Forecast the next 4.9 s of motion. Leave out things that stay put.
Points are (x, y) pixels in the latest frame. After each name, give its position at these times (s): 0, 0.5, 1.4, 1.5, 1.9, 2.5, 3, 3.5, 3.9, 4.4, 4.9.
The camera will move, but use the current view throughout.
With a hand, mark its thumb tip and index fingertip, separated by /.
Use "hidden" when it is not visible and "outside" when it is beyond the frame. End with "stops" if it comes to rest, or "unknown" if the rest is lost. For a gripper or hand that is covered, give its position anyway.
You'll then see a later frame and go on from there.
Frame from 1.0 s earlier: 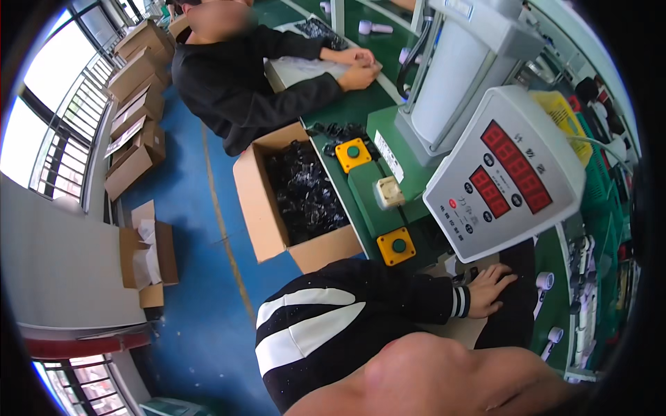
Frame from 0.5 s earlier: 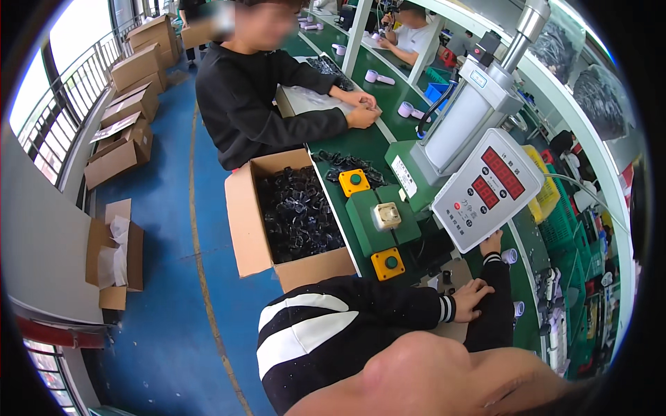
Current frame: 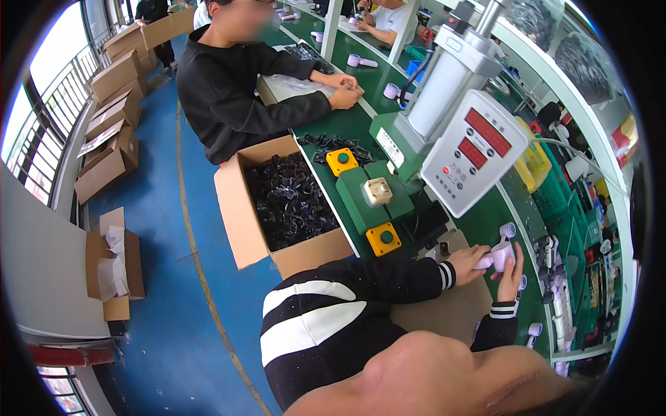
lavender handheld fan: (496, 259) (479, 292) (453, 291) stops
small black plastic panel: hidden hidden hidden hidden hidden (448, 289) (450, 291) (457, 292) (458, 291) (461, 283) (472, 286)
left hand: (478, 270)/(486, 248) (468, 302)/(473, 286) (442, 264)/(448, 254) (433, 261)/(438, 253) (432, 264)/(436, 257) (444, 287)/(455, 284) (442, 292)/(454, 286) (449, 296)/(460, 289) (451, 294)/(462, 287) (455, 283)/(465, 279) (467, 286)/(474, 281)
right hand: (514, 257)/(513, 246) (501, 314)/(498, 306) (474, 345)/(477, 341) (477, 344)/(480, 342) (494, 343)/(491, 343) (457, 308)/(455, 303) (452, 301)/(453, 298) (458, 300)/(464, 293) (458, 302)/(463, 294) (459, 295)/(468, 291) (469, 295)/(469, 297)

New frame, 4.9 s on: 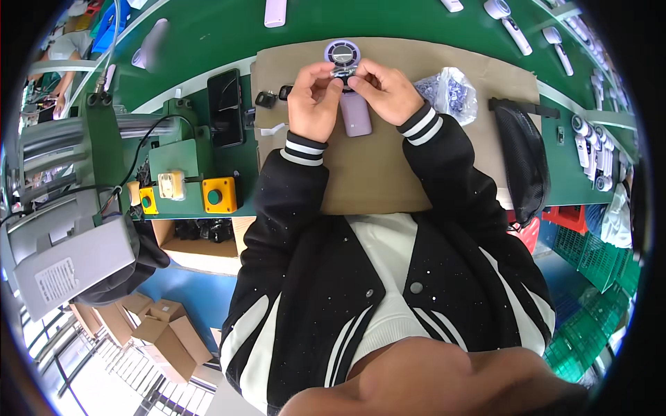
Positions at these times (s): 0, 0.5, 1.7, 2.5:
lavender handheld fan: (350, 92) (368, 82) (357, 57) (336, 60)
small black plastic panel: (343, 74) hidden (357, 61) (337, 69)
left hand: (336, 83)/(334, 68) (355, 85)/(339, 73) (347, 78)/(339, 56) (332, 71)/(327, 63)
right hand: (356, 84)/(360, 84) (371, 84)/(371, 81) (365, 72)/(357, 51) (349, 82)/(340, 64)

